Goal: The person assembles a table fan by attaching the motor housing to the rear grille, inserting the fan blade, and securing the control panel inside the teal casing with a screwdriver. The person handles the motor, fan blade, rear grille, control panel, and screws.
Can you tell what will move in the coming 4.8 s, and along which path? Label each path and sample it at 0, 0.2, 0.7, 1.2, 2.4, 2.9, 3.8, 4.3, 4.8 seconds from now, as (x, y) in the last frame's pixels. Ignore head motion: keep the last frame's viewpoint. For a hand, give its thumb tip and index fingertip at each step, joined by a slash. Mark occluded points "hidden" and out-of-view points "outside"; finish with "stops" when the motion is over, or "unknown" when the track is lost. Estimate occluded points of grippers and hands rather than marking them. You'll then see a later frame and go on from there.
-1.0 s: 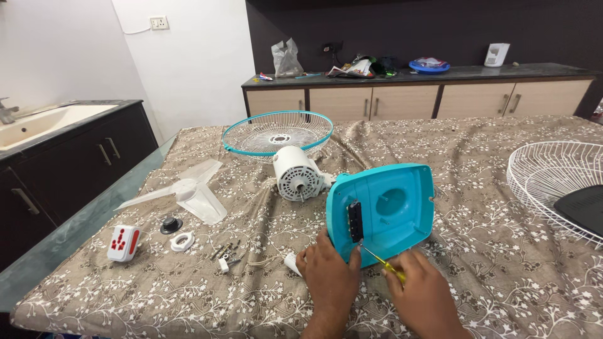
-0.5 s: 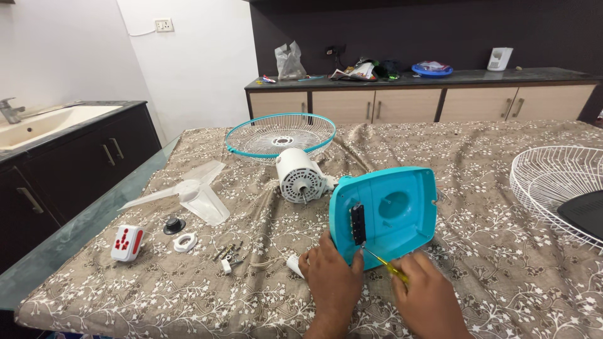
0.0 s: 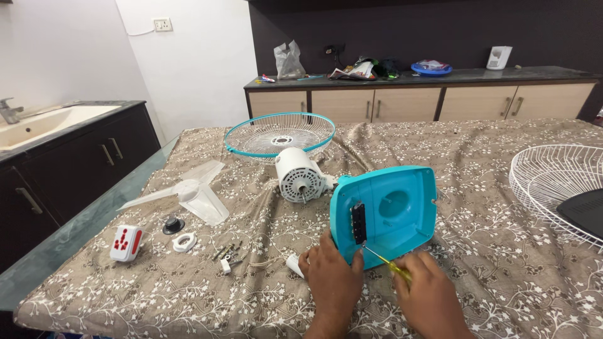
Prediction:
yellow-handled screwdriver: (392, 266) (387, 263) (385, 260) (384, 260) (388, 263) (387, 262) (382, 256) (385, 267) (352, 293)
left hand: (361, 253)/(327, 228) (363, 255)/(327, 228) (361, 253)/(327, 229) (360, 253)/(327, 229) (362, 253)/(328, 229) (361, 255)/(327, 227) (365, 257)/(331, 231) (364, 258)/(332, 229) (324, 240)/(312, 233)
right hand: (396, 274)/(398, 267) (396, 271)/(403, 281) (394, 267)/(399, 273) (392, 265)/(396, 272) (382, 270)/(397, 257) (379, 267)/(395, 252) (386, 259)/(391, 268) (390, 258)/(378, 271) (336, 290)/(351, 298)

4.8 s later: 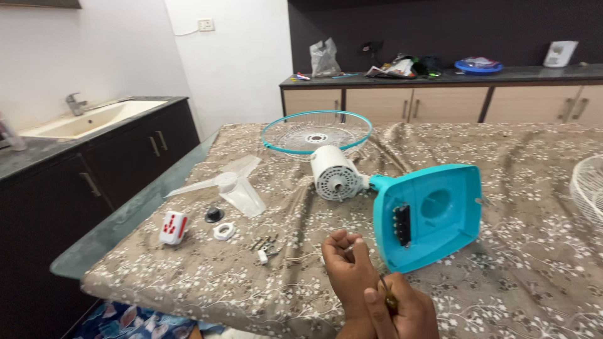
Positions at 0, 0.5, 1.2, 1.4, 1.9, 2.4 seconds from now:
yellow-handled screwdriver: (388, 296) (327, 273) (215, 242) (228, 249) (235, 251) (232, 252)
left hand: (360, 240)/(347, 232) (307, 262)/(315, 256) (219, 255)/(217, 248) (240, 271)/(230, 252) (244, 272)/(231, 253) (289, 273)/(283, 252)
right hand: (371, 291)/(385, 301) (317, 276)/(327, 261) (321, 270)/(327, 250) (322, 272)/(326, 253) (320, 270)/(317, 249) (324, 270)/(320, 253)

